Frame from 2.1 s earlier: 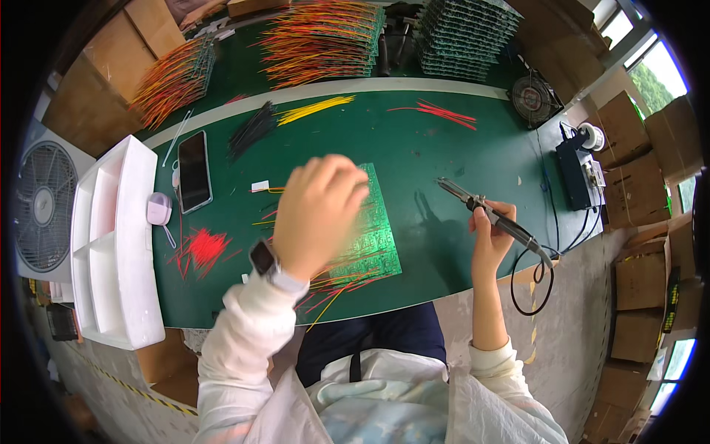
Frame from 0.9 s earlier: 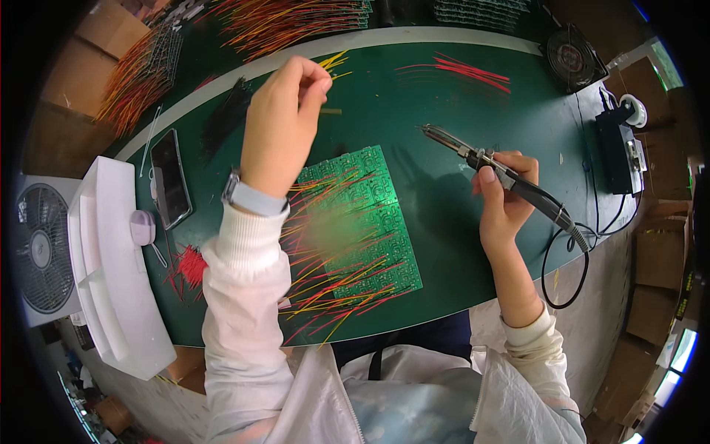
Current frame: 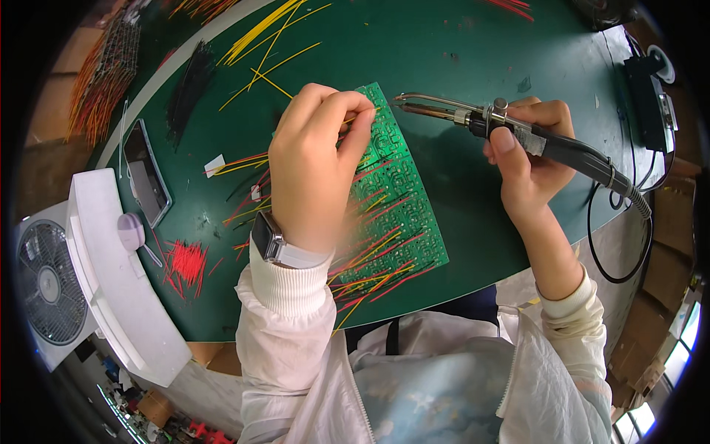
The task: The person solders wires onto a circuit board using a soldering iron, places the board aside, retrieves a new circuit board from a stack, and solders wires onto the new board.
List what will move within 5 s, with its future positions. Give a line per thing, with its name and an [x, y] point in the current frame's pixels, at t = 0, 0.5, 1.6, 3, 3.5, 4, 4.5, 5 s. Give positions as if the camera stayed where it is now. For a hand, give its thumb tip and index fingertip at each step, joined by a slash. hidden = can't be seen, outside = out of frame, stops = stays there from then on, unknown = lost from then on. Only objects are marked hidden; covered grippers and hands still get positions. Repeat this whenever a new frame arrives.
soldering iron: [528, 137] [523, 137] [516, 145] stops
right hand: [488, 129]/[507, 116] [479, 130]/[502, 118] [477, 142]/[507, 122] stops

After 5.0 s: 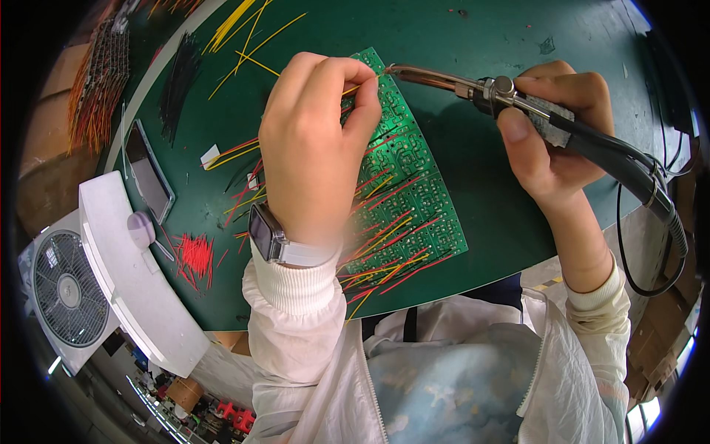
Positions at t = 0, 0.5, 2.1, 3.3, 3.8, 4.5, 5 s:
soldering iron: [543, 117] [546, 118] [553, 109] [566, 162] [560, 164] [556, 175] [568, 169]
yellow wire: [272, 135] [270, 137] [309, 108] stops
yellow wire: [259, 63] [259, 63] [302, 93] [334, 143] [335, 143] [340, 141] [336, 149]
left hand: [361, 91]/[360, 85] [363, 85]/[360, 77] [279, 82]/[291, 69] [379, 127]/[377, 122] [379, 127]/[378, 123] [379, 124]/[379, 116] [378, 126]/[378, 116]
right hand: [502, 115]/[533, 85] [506, 116]/[537, 83] [520, 100]/[546, 79] [540, 158]/[563, 130] [527, 166]/[556, 129] [523, 173]/[556, 135] [538, 170]/[567, 131]

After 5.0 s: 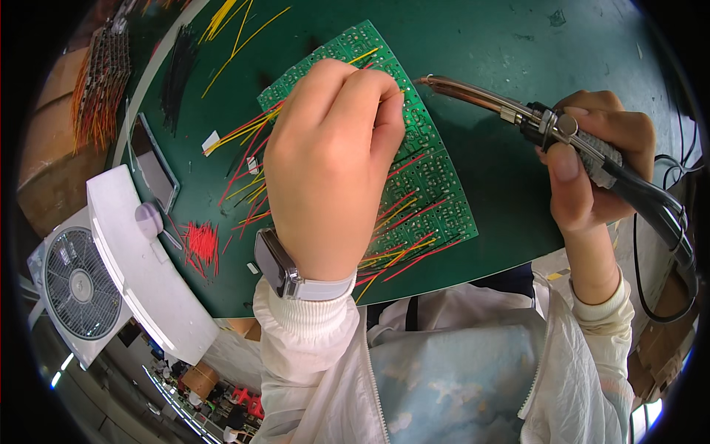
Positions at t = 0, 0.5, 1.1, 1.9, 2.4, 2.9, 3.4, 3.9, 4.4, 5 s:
soldering iron: [585, 148] [587, 151] [605, 178] [587, 200] [583, 202] [582, 205] [587, 213] [590, 199] [582, 194] [602, 214]
yellow wire: [241, 47] [253, 35] [337, 170] [360, 164] [363, 163] [363, 164] [361, 167] [354, 173] stops
yellow wire: hidden hidden [242, 24] [242, 24] [242, 24] [242, 24] [242, 24] [242, 24] outside [359, 180]
left hand: [379, 103]/[378, 92] [277, 23]/[267, 11] [384, 147]/[381, 136] [402, 147]/[399, 139] [405, 147]/[403, 139] [403, 146]/[402, 140] [398, 148]/[400, 141] [391, 140]/[388, 126] outside [385, 157]/[382, 138]
right hand: [552, 147]/[583, 105] [548, 146]/[583, 114] [585, 176]/[603, 143] [559, 198]/[587, 160] [553, 200]/[581, 168] [552, 204]/[580, 171] [556, 214]/[585, 177] [559, 199]/[591, 169] [548, 186]/[581, 165] [565, 212]/[600, 180]

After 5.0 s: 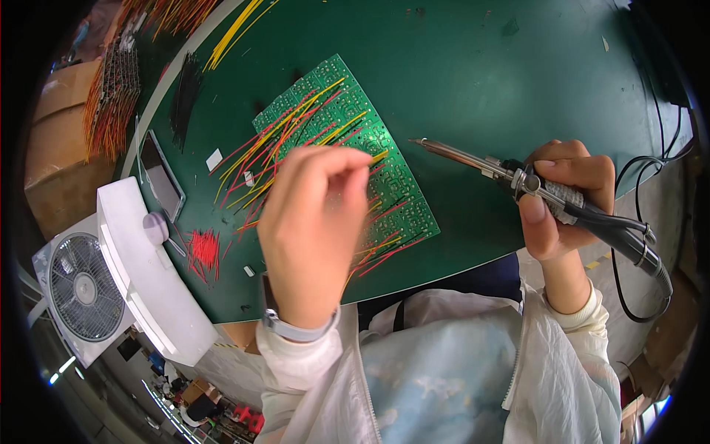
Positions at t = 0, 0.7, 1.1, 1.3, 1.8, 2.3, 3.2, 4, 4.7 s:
soldering iron: [555, 198] [556, 231] [548, 231] [546, 233] [540, 234] [540, 236] [550, 238] [544, 235] [559, 236]
yellow wire: [333, 186] [356, 212] [356, 213] [357, 212] [357, 212] [358, 213] [357, 217] [327, 207] [327, 207]
yellow wire: hidden hidden hidden hidden hidden hidden hidden [263, 3] [342, 174]
left hand: [354, 168]/[349, 151] [383, 197]/[381, 190] [387, 197]/[386, 190] [384, 196]/[386, 189] [390, 199]/[390, 191] [384, 197]/[387, 188] [386, 202]/[392, 191] [271, 8]/outside [350, 145]/[345, 133]
right hand: [515, 200]/[549, 167] [523, 238]/[558, 200] [519, 243]/[551, 206] [516, 242]/[546, 208] [511, 244]/[539, 211] [502, 244]/[537, 209] [519, 246]/[554, 212] [511, 239]/[544, 213] [520, 243]/[559, 207]

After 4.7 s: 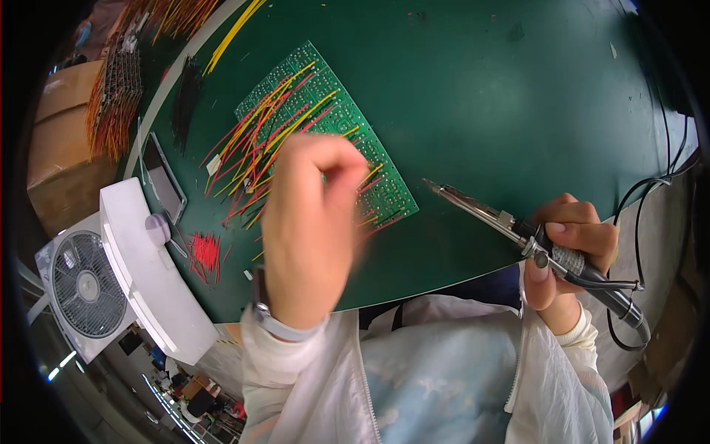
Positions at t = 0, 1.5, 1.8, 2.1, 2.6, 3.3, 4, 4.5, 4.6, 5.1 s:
soldering iron: [558, 255] [541, 251] [540, 252] [545, 250] [551, 247] [536, 255] [521, 269] [567, 243] [586, 185] [462, 32]
yellow wire: [333, 194] [354, 226] [354, 227] [355, 225] [353, 230] [346, 234] stops
red wire: hidden hidden hidden hidden hidden hidden outside outside [254, 57] [244, 118]
left hand: [344, 159]/[339, 147] [390, 215]/[387, 203] [391, 215]/[388, 203] [391, 216]/[386, 203] [382, 213]/[384, 204] [319, 73]/[320, 48] outside outside [266, 46]/[259, 48] [299, 77]/[290, 73]
right hand: [518, 260]/[560, 227] [505, 257]/[538, 225] [503, 261]/[537, 228] [509, 257]/[541, 223] [518, 253]/[552, 219] [501, 258]/[538, 231] [490, 259]/[522, 240] [520, 242]/[566, 204] [527, 190]/[573, 141] [415, 37]/[449, 15]

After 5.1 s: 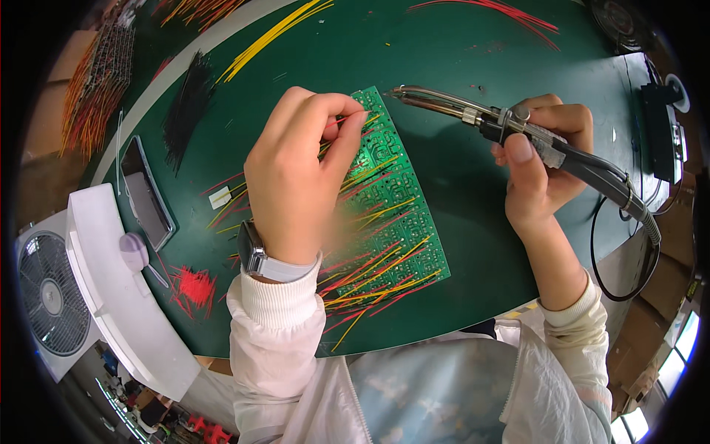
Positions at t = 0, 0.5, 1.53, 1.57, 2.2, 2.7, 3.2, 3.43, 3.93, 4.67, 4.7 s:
soldering iron: [538, 141] [533, 141] [530, 141] [530, 141] [529, 149] [540, 140] [610, 98] [608, 95] [620, 113] [610, 102] [611, 102]
red wire: [283, 152] [285, 149] [302, 144] [302, 144] [300, 146] [301, 150] [293, 145] hidden hidden hidden hidden
left hand: [349, 118]/[343, 112] [349, 113]/[348, 107] [364, 116]/[361, 111] [365, 116]/[362, 111] [368, 113]/[361, 111] [371, 119]/[361, 114] [353, 115]/[348, 111] [327, 123]/[330, 104] [528, 35]/[533, 27] [501, 26]/[494, 18] [503, 21]/[497, 13]
right hand: [503, 134]/[527, 114] [511, 139]/[534, 113] [520, 148]/[538, 111] [520, 147]/[539, 112] [513, 155]/[536, 114] [530, 144]/[545, 110] [587, 73]/[605, 80] [595, 63]/[604, 73] [619, 78]/[623, 91] [610, 70]/[615, 83] [609, 69]/[615, 82]

